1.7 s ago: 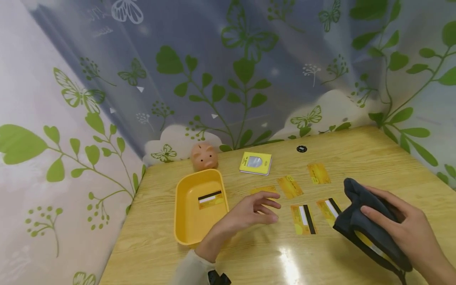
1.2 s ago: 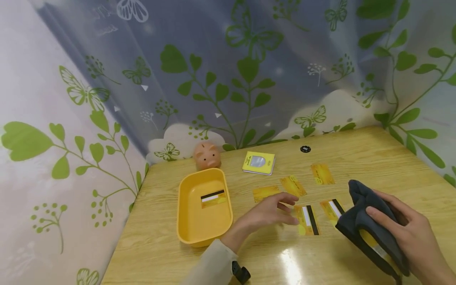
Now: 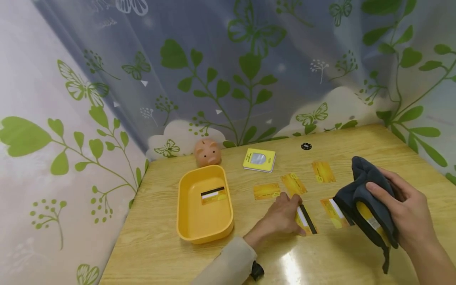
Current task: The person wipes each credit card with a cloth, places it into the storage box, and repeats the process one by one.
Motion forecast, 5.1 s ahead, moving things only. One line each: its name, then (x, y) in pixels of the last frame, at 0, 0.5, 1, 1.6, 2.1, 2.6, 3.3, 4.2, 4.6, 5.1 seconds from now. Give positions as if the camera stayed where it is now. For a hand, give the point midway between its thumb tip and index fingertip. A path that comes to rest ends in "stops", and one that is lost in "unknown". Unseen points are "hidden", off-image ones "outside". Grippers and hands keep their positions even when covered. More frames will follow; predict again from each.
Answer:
dark blue cloth: (366, 202) (382, 215) (382, 215) (365, 194) (346, 182) (325, 180) (301, 183) (278, 187) stops
yellow credit card: (305, 220) (302, 221) (288, 218) (280, 193) (273, 183) (270, 170) (268, 167) (271, 155) stops
left hand: (300, 215) (294, 218) (285, 205) (273, 188) (266, 174) (264, 168) (263, 164) (258, 160) stops
right hand: (362, 175) (379, 185) (381, 185) (359, 168) (338, 158) (313, 156) (285, 161) (262, 169) (261, 166) (264, 166)

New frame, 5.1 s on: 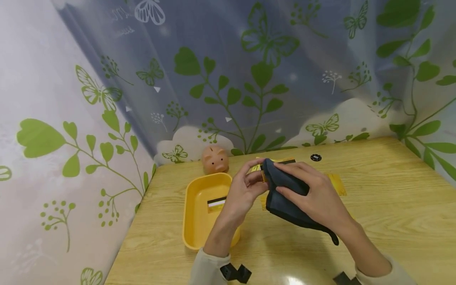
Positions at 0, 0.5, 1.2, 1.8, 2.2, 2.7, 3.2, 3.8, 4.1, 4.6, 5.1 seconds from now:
dark blue cloth: (290, 196) (297, 190) (314, 182) (288, 196) (289, 195) (298, 190) (308, 184) (299, 186) (286, 196) (287, 195) (298, 188)
yellow credit card: (281, 163) (269, 172) (271, 167) (281, 162) (284, 163) (271, 172) (272, 169) (270, 168) (277, 163) (279, 164) (270, 171)
right hand: (274, 175) (281, 171) (297, 162) (273, 177) (273, 178) (282, 171) (292, 164) (284, 169) (271, 178) (271, 178) (281, 171)

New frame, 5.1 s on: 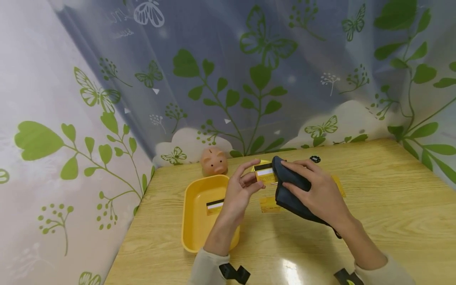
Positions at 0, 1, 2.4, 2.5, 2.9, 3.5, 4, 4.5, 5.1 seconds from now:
dark blue cloth: (297, 190) (317, 179) (316, 179) (313, 181) (311, 181) (294, 191) (288, 198) (292, 195) (311, 184)
yellow credit card: (269, 173) (269, 164) (265, 164) (265, 163) (265, 163) (266, 169) (279, 164) (278, 163) (273, 169)
left hand: (260, 170) (262, 170) (252, 168) (252, 168) (253, 164) (265, 170) (268, 171) (266, 170) (262, 168)
right hand: (281, 172) (302, 160) (300, 161) (298, 161) (296, 163) (279, 175) (269, 183) (275, 179) (294, 167)

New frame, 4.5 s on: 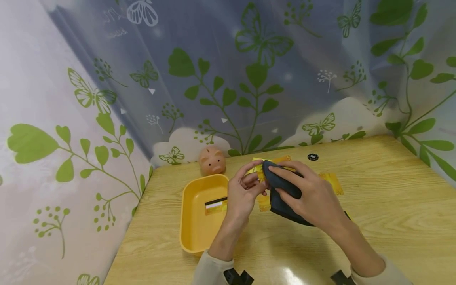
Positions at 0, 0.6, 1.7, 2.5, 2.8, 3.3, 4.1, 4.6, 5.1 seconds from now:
dark blue cloth: (289, 194) (307, 183) (285, 198) (307, 183) (314, 178) (296, 190) (281, 200) (287, 195) (306, 184)
yellow credit card: (275, 162) (269, 168) (275, 164) (271, 171) (272, 170) (267, 172) (275, 166) (274, 164) (269, 171)
right hand: (272, 179) (291, 166) (267, 182) (290, 166) (297, 161) (280, 174) (265, 184) (270, 180) (290, 166)

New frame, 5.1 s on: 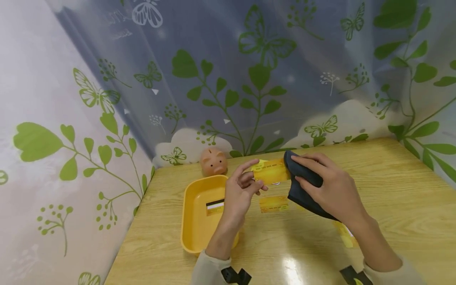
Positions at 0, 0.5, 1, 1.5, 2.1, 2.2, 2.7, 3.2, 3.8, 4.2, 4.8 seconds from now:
dark blue cloth: (309, 185) (316, 181) (327, 183) (336, 186) (339, 184) (339, 184) (344, 177) (341, 180) stops
yellow credit card: (271, 172) (269, 170) (239, 172) (219, 182) (212, 190) (212, 191) (212, 194) (216, 199) (220, 204) stops
left hand: (260, 168) (256, 167) (229, 170) (208, 179) (202, 188) (202, 188) (204, 191) (207, 194) (209, 196) stops
right hand: (292, 168) (299, 163) (308, 166) (317, 165) (319, 164) (319, 163) (325, 157) (322, 159) stops

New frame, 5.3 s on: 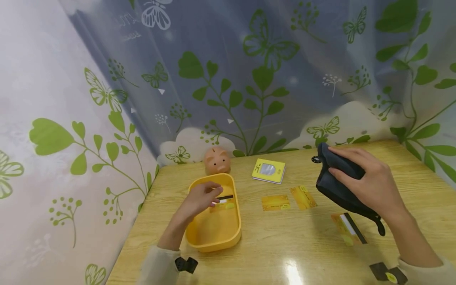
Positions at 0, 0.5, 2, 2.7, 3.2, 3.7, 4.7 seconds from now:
dark blue cloth: (343, 180) (349, 180) (365, 166) (368, 165) (368, 165) (370, 165) (357, 168)
yellow credit card: (349, 229) (349, 229) (351, 227) (348, 228) (345, 225) (330, 206) (270, 177)
left hand: (223, 186) (262, 180) (343, 218) (334, 225) (333, 219) (321, 207) (264, 176)
right hand: (325, 160) (335, 157) (355, 141) (358, 141) (358, 140) (359, 140) (345, 143)

